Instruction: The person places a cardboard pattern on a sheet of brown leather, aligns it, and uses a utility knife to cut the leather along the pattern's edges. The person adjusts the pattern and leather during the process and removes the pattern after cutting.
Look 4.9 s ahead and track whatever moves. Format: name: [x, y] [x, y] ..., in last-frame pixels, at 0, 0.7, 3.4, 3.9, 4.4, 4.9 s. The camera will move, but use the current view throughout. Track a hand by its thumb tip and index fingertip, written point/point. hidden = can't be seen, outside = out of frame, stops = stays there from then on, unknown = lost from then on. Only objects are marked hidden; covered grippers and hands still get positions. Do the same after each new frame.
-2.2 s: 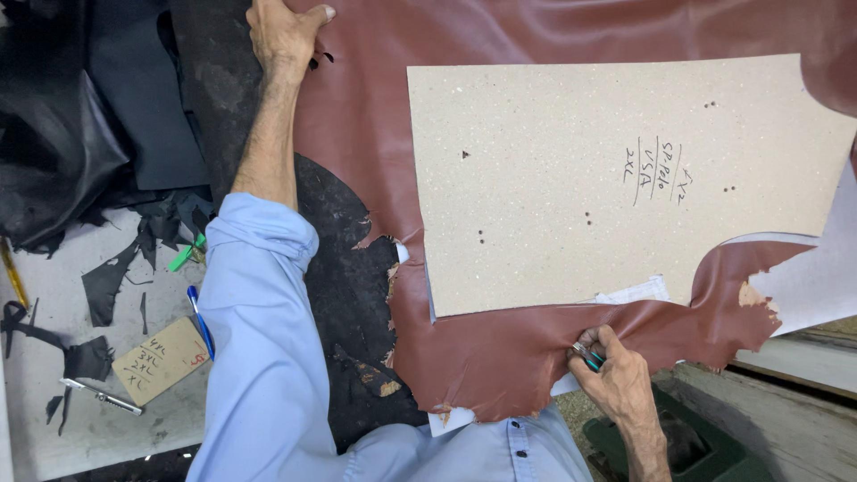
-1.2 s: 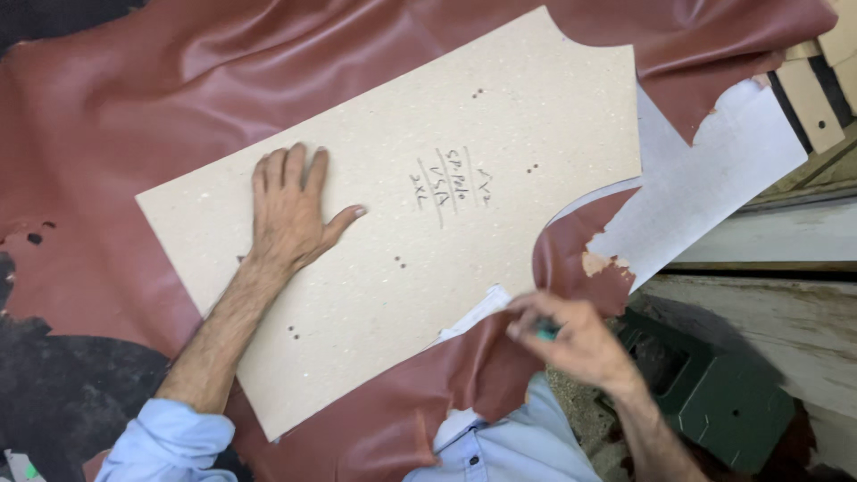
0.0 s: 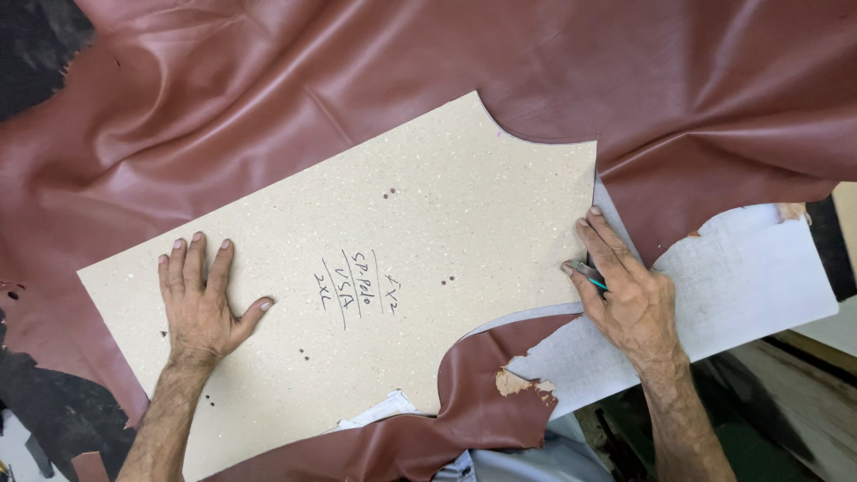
beige cardboard pattern: [341, 281] [343, 284] [318, 315] [374, 275] [333, 281] [334, 280]
teal utility knife: [589, 277] [603, 299] hidden [669, 261] [650, 271] [646, 278]
left hand: [271, 302]/[228, 247] [239, 333]/[187, 315] [253, 435]/[213, 413] [240, 451]/[217, 435] [230, 454]/[212, 439] [232, 456]/[214, 442]
right hand: [573, 272]/[584, 226] [576, 308]/[586, 251] unknown

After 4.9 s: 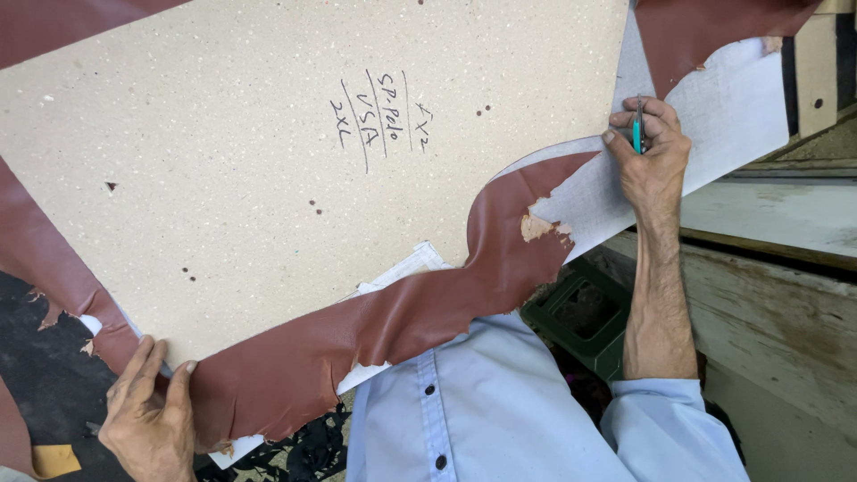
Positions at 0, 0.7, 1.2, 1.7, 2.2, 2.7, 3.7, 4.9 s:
beige cardboard pattern: [321, 141] [323, 141] [317, 140] [350, 152] [312, 139] [335, 111] [301, 141] [292, 134]
teal utility knife: [637, 130] [632, 136] [635, 136] hidden hidden hidden [496, 24] outside
left hand: [189, 368]/[163, 353] [188, 370]/[163, 356] [190, 369]/[166, 354] [195, 363]/[170, 345] [203, 345]/[181, 327] [224, 312]/[207, 308] [192, 193]/[69, 107] [226, 174]/[94, 98]
right hand: [605, 137]/[610, 125] [607, 136]/[609, 128] [609, 138]/[610, 132] [618, 142]/[620, 132] [570, 156]/[574, 145] [565, 170]/[574, 156] [494, 24]/outside outside

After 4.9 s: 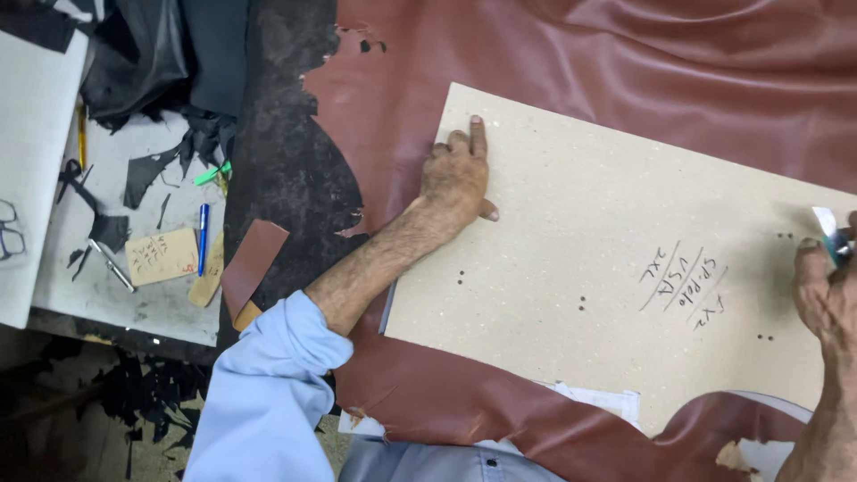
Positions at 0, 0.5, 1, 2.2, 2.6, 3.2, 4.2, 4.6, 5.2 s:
beige cardboard pattern: [629, 261] [597, 274] [563, 288] [563, 288] [598, 255] [583, 229] [668, 241] [664, 254] [592, 266]
large brown leather sheet: [616, 107] [616, 107] [616, 107] [518, 400] [619, 130] stops
teal utility knife: [833, 238] [590, 309] [480, 360] [502, 446] [599, 234] [485, 90] [629, 146] [753, 182] outside
right hand: [804, 233]/[829, 219] [568, 300]/[569, 284] [479, 361]/[464, 333] [493, 441]/[489, 395] [593, 238]/[596, 225] [497, 87]/[494, 85] [655, 160]/[634, 144] [775, 197]/[763, 183] outside

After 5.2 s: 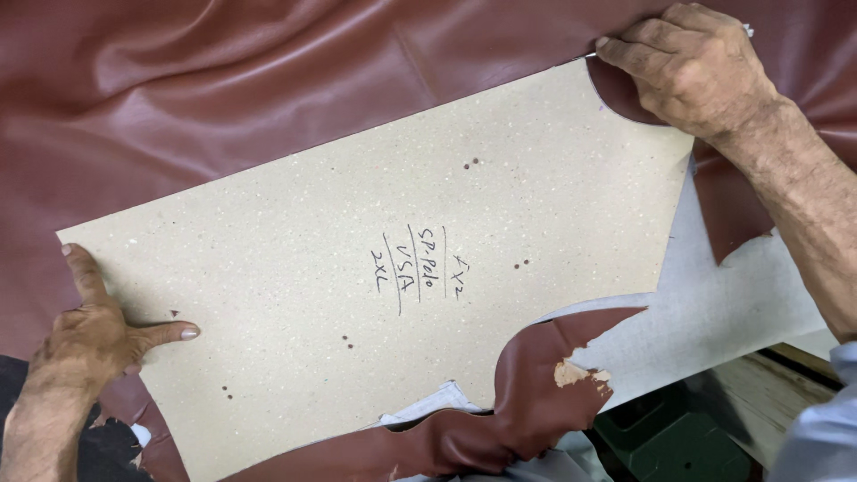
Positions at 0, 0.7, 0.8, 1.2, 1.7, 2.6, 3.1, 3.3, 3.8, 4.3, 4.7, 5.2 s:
beige cardboard pattern: [382, 261] [386, 246] [387, 243] [385, 261] [400, 290] [652, 156] [675, 260] stops
large brown leather sheet: [362, 114] [362, 114] [362, 114] [362, 114] [362, 114] [367, 180] [390, 207] [385, 219] [353, 229] [349, 231] [353, 225] [373, 248]
teal utility knife: [599, 54] [618, 44] [682, 63] [669, 237] [723, 310] [704, 348] [572, 402] [562, 424] [508, 450] [541, 458] [586, 455] [543, 464]
left hand: [187, 335]/[58, 263] [198, 315]/[69, 239] [200, 311]/[70, 234] [215, 295]/[97, 226] [228, 313]/[146, 262] [241, 289]/[195, 291] [252, 319]/[193, 314] [241, 313]/[167, 314] [106, 291]/[97, 294] [402, 478]/[382, 417] [384, 442]/[388, 431] [278, 441]/[255, 422]
right hand: [631, 47]/[609, 44] [660, 45]/[646, 33] [667, 64]/[692, 31] [633, 237]/[688, 209] [709, 250]/[699, 265] [708, 289]/[699, 298] [540, 391]/[550, 378] [540, 401]/[556, 385] [500, 435]/[490, 418] [517, 429]/[526, 419] [556, 420]/[568, 413] [513, 442]/[528, 425]

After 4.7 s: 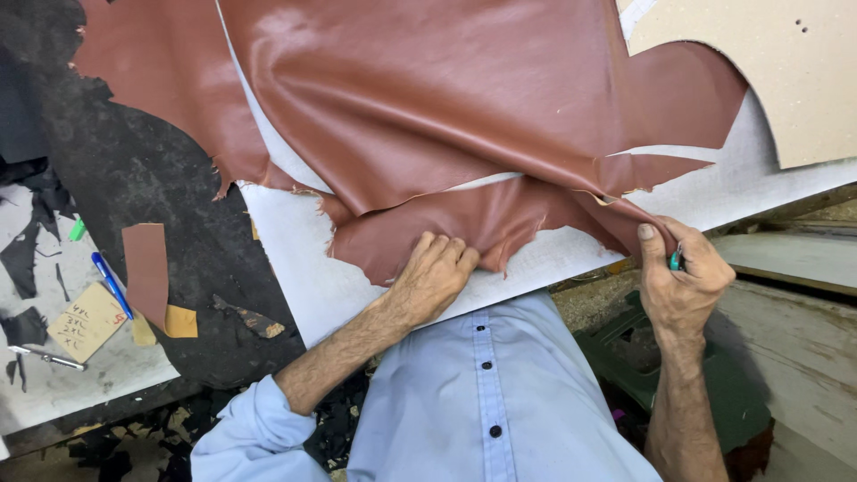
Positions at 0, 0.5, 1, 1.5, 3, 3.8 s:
large brown leather sheet: [428, 100] [434, 128] [411, 151] [407, 154] [434, 115] [439, 95]
teal utility knife: [676, 257] [626, 278] [399, 192] [403, 245] [689, 199] [707, 107]
left hand: [459, 276]/[466, 263] [372, 240]/[354, 216] [322, 257]/[302, 249] [351, 235]/[332, 205] [549, 212]/[571, 159] [349, 225]/[359, 209]
right hand: [646, 227]/[659, 222] [596, 262]/[612, 246] [391, 194]/[387, 158] [409, 237]/[403, 200] [667, 183]/[678, 183] [698, 102]/[712, 83]

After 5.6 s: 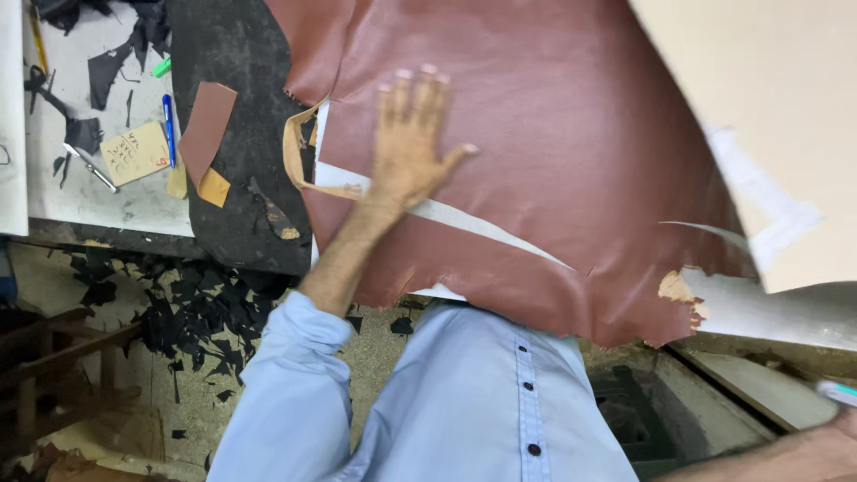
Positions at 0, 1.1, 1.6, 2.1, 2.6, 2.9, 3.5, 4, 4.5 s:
beige cardboard pattern: hidden [665, 116] [615, 91] [597, 94] [587, 102] [584, 106] [580, 109] [577, 104] [571, 110]
large brown leather sheet: [516, 147] [555, 273] stops
teal utility knife: hidden [856, 257] [797, 274] [794, 279] [805, 289] [800, 294] [802, 298] [787, 292] [791, 293]
left hand: [482, 157]/[452, 84] [360, 98]/[345, 63] [350, 128]/[300, 76] [341, 177]/[296, 137] [340, 183]/[301, 135] [336, 181]/[302, 131] [336, 193]/[310, 146] [330, 185]/[305, 142] [312, 180]/[299, 153]

